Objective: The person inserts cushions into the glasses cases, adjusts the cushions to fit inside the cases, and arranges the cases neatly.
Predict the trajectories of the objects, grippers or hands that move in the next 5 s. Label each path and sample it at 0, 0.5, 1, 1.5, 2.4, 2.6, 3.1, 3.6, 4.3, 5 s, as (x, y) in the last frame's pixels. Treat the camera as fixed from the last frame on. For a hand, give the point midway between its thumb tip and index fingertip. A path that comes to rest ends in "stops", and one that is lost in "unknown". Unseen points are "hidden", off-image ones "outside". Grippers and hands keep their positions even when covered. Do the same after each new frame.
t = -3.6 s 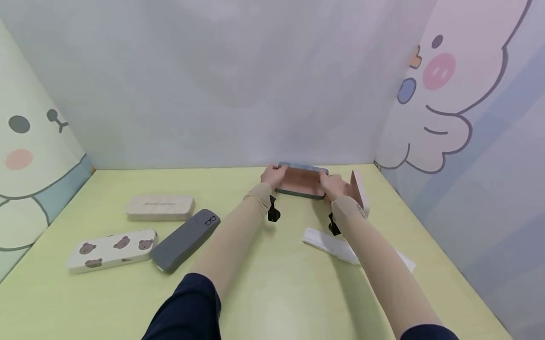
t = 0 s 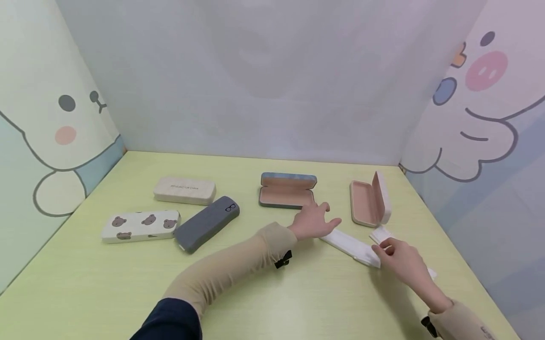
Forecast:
folded white cushion cloth: (351, 246) (349, 245) (350, 245) (350, 246) (336, 206) (324, 197) (298, 193) (290, 195) stops
left hand: (336, 217) (331, 231) (328, 234) (328, 233) (314, 200) (302, 192) (276, 188) (266, 193) stops
right hand: (380, 251) (376, 261) (376, 261) (379, 260) (365, 210) (353, 200) (325, 191) (314, 194) (309, 196) (309, 196)

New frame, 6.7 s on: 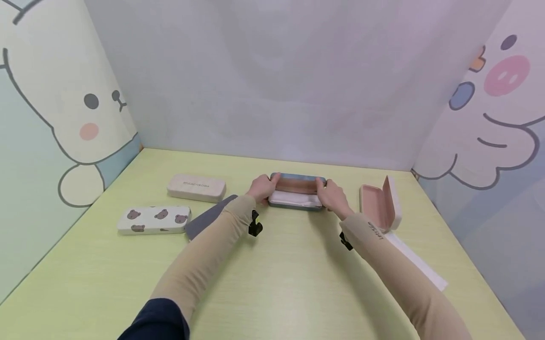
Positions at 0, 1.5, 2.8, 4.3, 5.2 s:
blue glasses case: (297, 190) (295, 193) (297, 195) (289, 186) (265, 172)
left hand: (276, 179) (276, 187) (274, 191) (265, 188) (243, 174)
right hand: (323, 182) (321, 188) (320, 199) (308, 196) (283, 176)

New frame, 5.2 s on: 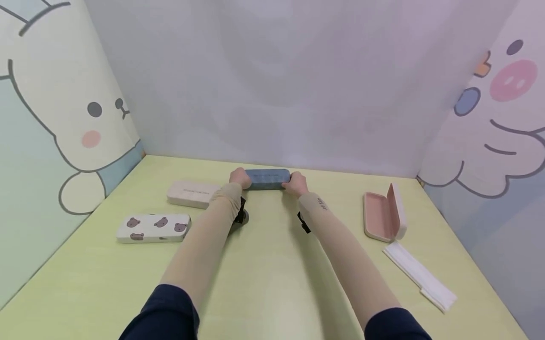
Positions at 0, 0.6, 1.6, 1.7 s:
left hand: (245, 180) (245, 175) (323, 156) (330, 158)
right hand: (286, 183) (293, 177) (397, 195) (406, 203)

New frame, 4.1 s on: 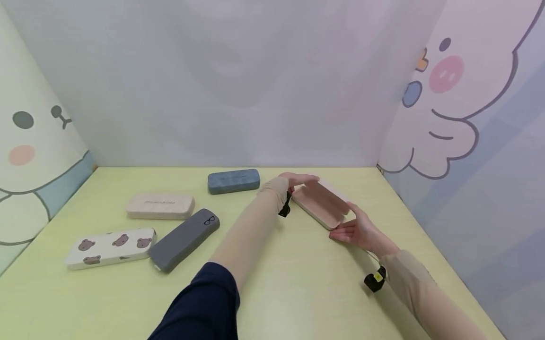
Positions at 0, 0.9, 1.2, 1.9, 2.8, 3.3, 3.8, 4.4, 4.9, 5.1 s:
pink glasses case: (322, 203) (288, 203) (280, 203) stops
left hand: (316, 177) (269, 189) (261, 191) (259, 193) (298, 197) (348, 206) (365, 226) (365, 235) unknown
right hand: (344, 217) (315, 207) (307, 205) (305, 205) (363, 206) (410, 242) unknown

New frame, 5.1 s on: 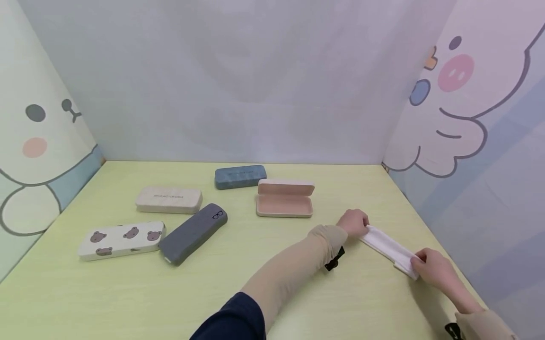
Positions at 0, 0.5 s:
folded white cushion cloth: (390, 250) (381, 227)
left hand: (371, 230) (361, 212)
right hand: (419, 261) (410, 237)

